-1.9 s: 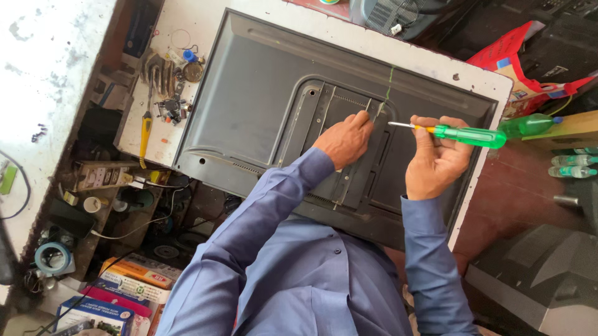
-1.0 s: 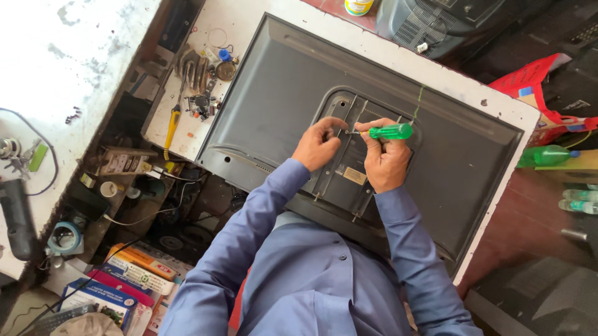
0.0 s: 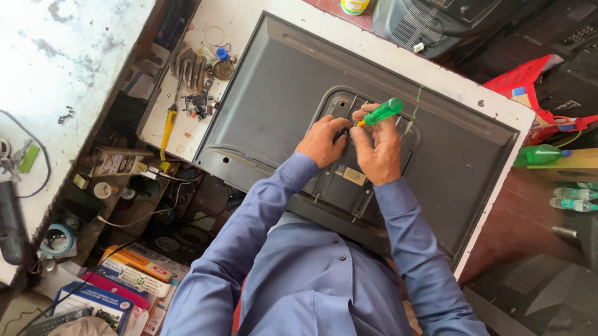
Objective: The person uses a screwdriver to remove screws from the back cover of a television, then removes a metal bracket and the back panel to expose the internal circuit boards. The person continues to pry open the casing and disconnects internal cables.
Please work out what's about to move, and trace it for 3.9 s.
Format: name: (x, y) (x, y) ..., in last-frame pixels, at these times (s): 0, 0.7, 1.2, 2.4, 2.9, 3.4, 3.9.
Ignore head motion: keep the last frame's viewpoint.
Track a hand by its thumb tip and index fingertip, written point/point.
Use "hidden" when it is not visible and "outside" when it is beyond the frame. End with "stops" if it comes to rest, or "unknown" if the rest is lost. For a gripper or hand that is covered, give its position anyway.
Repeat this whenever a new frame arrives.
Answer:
green-handled screwdriver: (377, 115) (376, 121) (375, 119) (430, 131) (417, 140) (418, 145) (418, 148)
right hand: (356, 128)/(364, 109) (345, 133)/(363, 112) (355, 130)/(359, 107) (401, 131)/(418, 118) (391, 140)/(405, 129) (393, 143)/(407, 132) (393, 147)/(407, 138)

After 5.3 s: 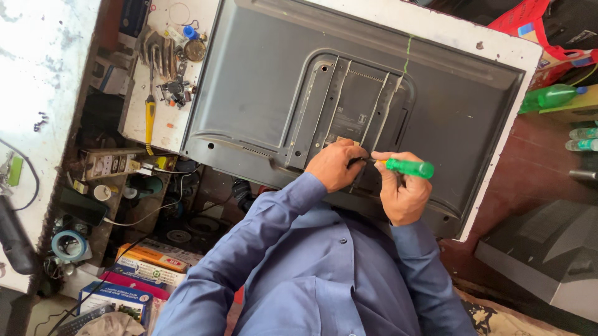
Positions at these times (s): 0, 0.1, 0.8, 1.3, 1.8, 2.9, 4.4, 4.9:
green-handled screwdriver: (400, 166) (400, 162) (387, 163) (389, 160) (385, 163) (389, 153) (352, 142) (341, 141)
left hand: (361, 165)/(366, 157) (363, 166)/(366, 157) (363, 164)/(362, 159) (360, 165)/(366, 157) (361, 163)/(363, 155) (362, 166)/(364, 155) (310, 153)/(318, 134) (309, 151)/(319, 135)
right hand: (380, 161)/(387, 157) (379, 156)/(389, 152) (383, 169)/(387, 158) (361, 163)/(377, 146) (364, 157)/(376, 151) (372, 163)/(373, 145) (330, 138)/(336, 132) (322, 140)/(325, 135)

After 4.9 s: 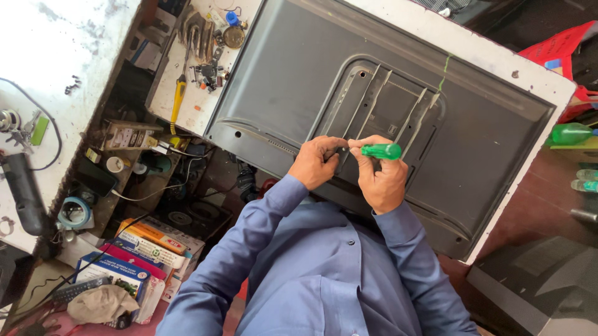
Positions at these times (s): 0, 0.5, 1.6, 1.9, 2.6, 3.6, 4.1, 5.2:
green-handled screwdriver: (376, 150) (367, 159) (368, 149) (368, 150) (451, 134) (448, 152) (445, 151) (423, 135)
perforated metal mounting bracket: (363, 112) (363, 112) (363, 112) (363, 112) (361, 112) (350, 117) (350, 116) (326, 112)
left hand: (335, 156)/(347, 142) (343, 152)/(337, 149) (343, 152)/(346, 143) (344, 153)/(346, 143) (347, 149)/(346, 144) (343, 160)/(350, 145) (349, 151)/(346, 142) (321, 134)/(321, 129)
right hand: (356, 147)/(361, 142) (341, 153)/(349, 144) (350, 146)/(359, 138) (349, 148)/(357, 139) (418, 129)/(429, 120) (419, 147)/(431, 139) (417, 149)/(429, 139) (394, 147)/(396, 144)

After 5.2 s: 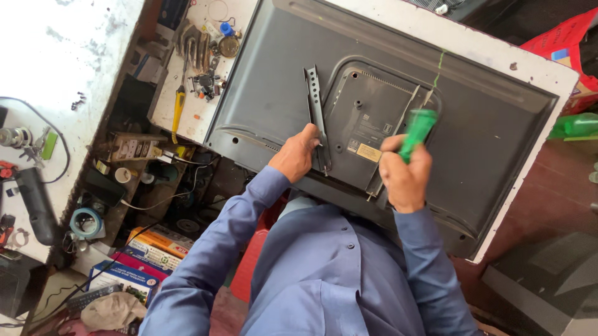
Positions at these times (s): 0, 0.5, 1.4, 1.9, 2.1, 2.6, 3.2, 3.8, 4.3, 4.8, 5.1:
green-handled screwdriver: (414, 138) (366, 123) (271, 150) (348, 149) (354, 145) (391, 128) (387, 178) (425, 183) (442, 189) (449, 193) (456, 191)
perforated metal mounting bracket: (318, 119) (308, 134) (308, 134) (308, 134) (308, 134) (308, 134) (307, 129) (301, 121) (394, 160) (404, 126) (379, 115)
perforated metal mounting bracket: (397, 140) (397, 140) hidden hidden hidden hidden (387, 156) (425, 160) (441, 171) (450, 179) (450, 172)
handful of screws and spacers: hidden (290, 147) (212, 149) (91, 116) (33, 100) (51, 113) stops
left hand: (315, 141)/(315, 136) (294, 139)/(298, 134) (234, 122)/(236, 126) (108, 94)/(105, 87) (104, 93)/(97, 83) (69, 115)/(55, 102) (334, 164)/(319, 140) (307, 141)/(290, 121) (386, 189)/(377, 163) (393, 153)/(385, 134) (364, 140)/(359, 124)
right hand: (386, 151)/(388, 148) (349, 134)/(360, 127) (258, 158)/(263, 145) (333, 153)/(339, 147) (338, 148)/(345, 143) (376, 139)/(381, 127) (370, 175)/(394, 176) (409, 176)/(415, 181) (424, 183)/(426, 190) (429, 184)/(433, 191) (429, 178)/(438, 185)

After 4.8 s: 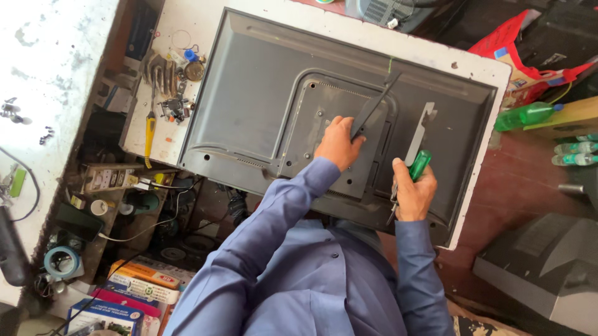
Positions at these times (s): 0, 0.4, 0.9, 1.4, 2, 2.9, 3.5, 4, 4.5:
green-handled screwdriver: (418, 168) (422, 163) hidden hidden (142, 127) (271, 147) (443, 200) (404, 183) (398, 187)
perforated metal mounting bracket: (369, 112) (340, 103) (83, 97) (58, 111) (51, 141) (49, 156) stops
perforated metal mounting bracket: (414, 151) (414, 142) hidden hidden (115, 120) (76, 108) stops
square gray TV back cover: (335, 133) (335, 133) (335, 133) (335, 133) (335, 133) (335, 133) (335, 133) (361, 143) (360, 144)
left hand: (362, 139)/(353, 122) (333, 128)/(327, 114) (112, 115)/(100, 115) (93, 119)/(83, 129) (78, 146)/(68, 148) (209, 196)/(192, 188) (293, 208)/(286, 167) (320, 176)/(310, 160) (310, 169)/(304, 160)
right hand: (398, 161)/(403, 168) (397, 155)/(406, 161) (361, 146)/(369, 152) unknown

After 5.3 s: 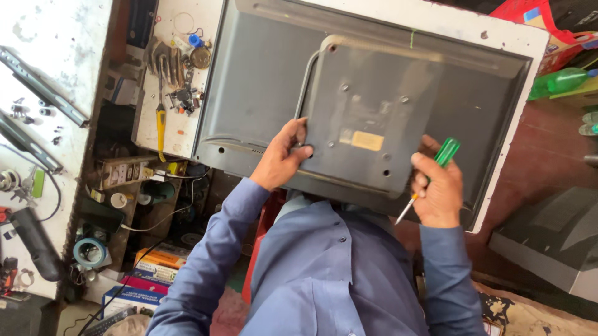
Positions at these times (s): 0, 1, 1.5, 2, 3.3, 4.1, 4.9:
green-handled screwdriver: (433, 172) (452, 163) (457, 190) (457, 189) (416, 208) (415, 201) (289, 178)
square gray TV back cover: (369, 114) (78, 5) (62, 7) (66, 33) (66, 33) (66, 33) hidden
left hand: (310, 150)/(306, 130) (92, 25)/outside (62, 35)/(64, 14) (246, 126)/(236, 102) (256, 181)/(269, 150) (262, 185)/(269, 149) (257, 145)/(235, 160)
right hand: (418, 157)/(426, 141) (425, 154)/(427, 146) (444, 174)/(449, 168) (444, 181)/(453, 173) (407, 218)/(414, 192) (409, 215)/(420, 189) (281, 194)/(285, 150)

